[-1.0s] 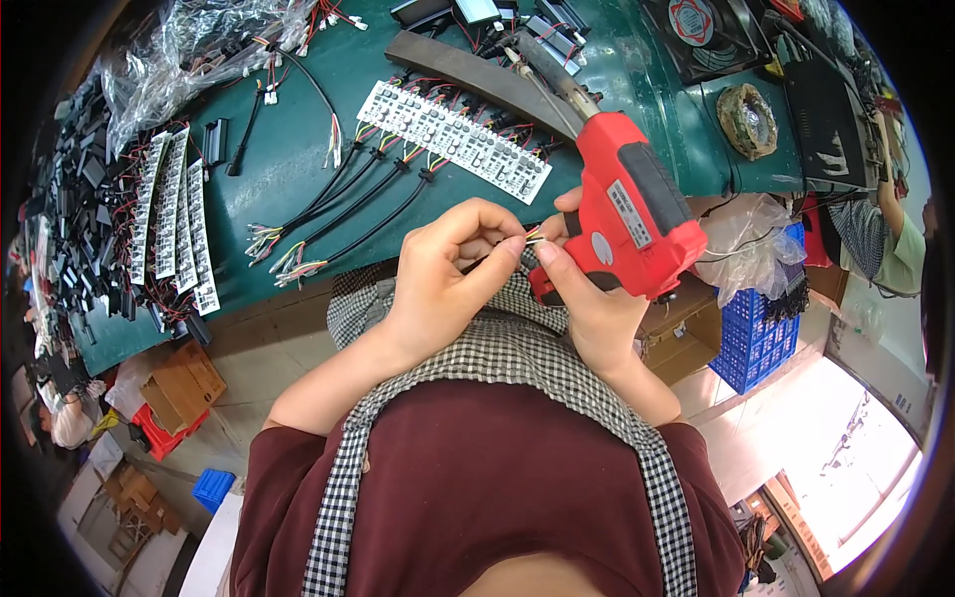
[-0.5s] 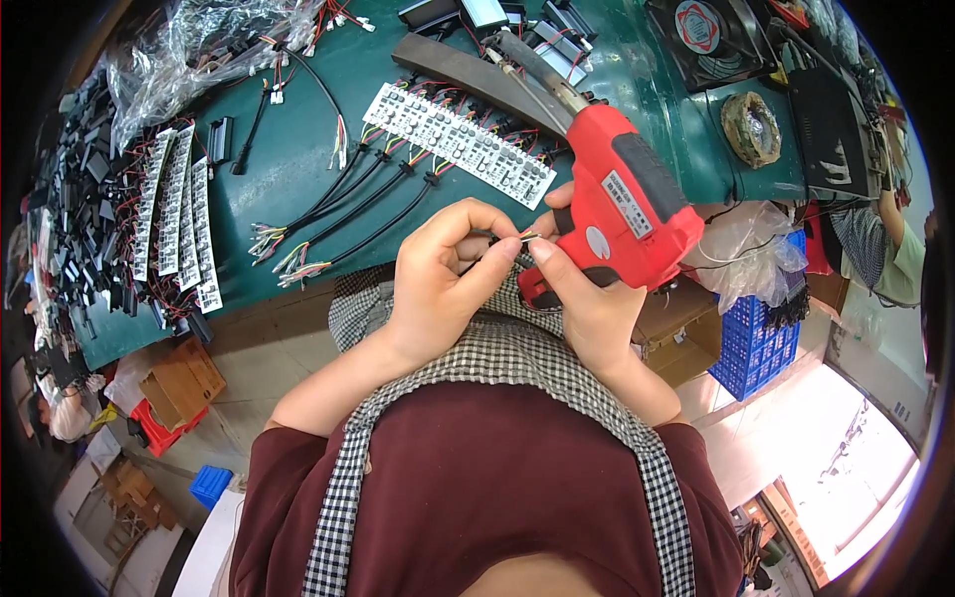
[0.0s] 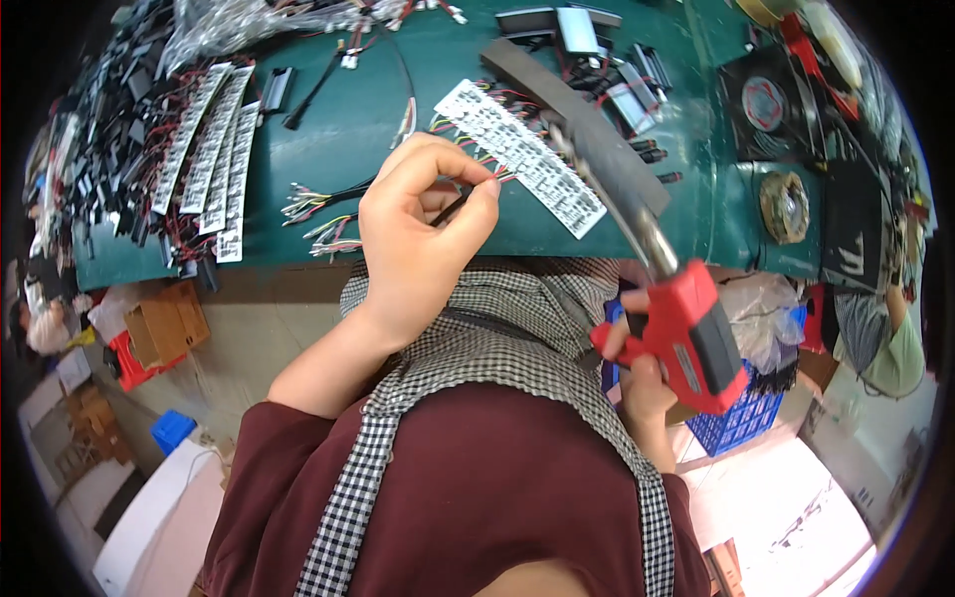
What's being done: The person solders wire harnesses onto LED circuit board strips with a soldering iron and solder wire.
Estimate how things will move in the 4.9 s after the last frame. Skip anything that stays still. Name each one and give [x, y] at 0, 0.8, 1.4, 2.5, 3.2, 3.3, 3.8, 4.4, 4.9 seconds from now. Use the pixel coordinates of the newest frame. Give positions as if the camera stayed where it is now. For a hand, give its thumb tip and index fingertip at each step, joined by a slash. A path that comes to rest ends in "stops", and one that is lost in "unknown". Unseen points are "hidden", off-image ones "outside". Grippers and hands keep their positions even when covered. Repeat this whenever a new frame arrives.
red soldering gun: [683, 321] [647, 336] [646, 330] [673, 323] [649, 307] [650, 308] [672, 300] [651, 314] [654, 320]
black wire harness with colored leads: [452, 207] [443, 199] [441, 200] [405, 227] stops
left hand: [487, 187]/[482, 182] [466, 178]/[463, 177] [474, 178]/[465, 176] [500, 203]/[510, 191] [502, 208]/[510, 193] [500, 209]/[509, 192] [501, 210]/[510, 192] stops
right hand: [626, 352]/[633, 291] [592, 371]/[621, 293] [592, 364]/[612, 292] [650, 364]/[638, 307] [607, 347]/[610, 323] [606, 346]/[613, 322] [646, 337]/[643, 283] [612, 354]/[621, 305] [607, 354]/[623, 297]

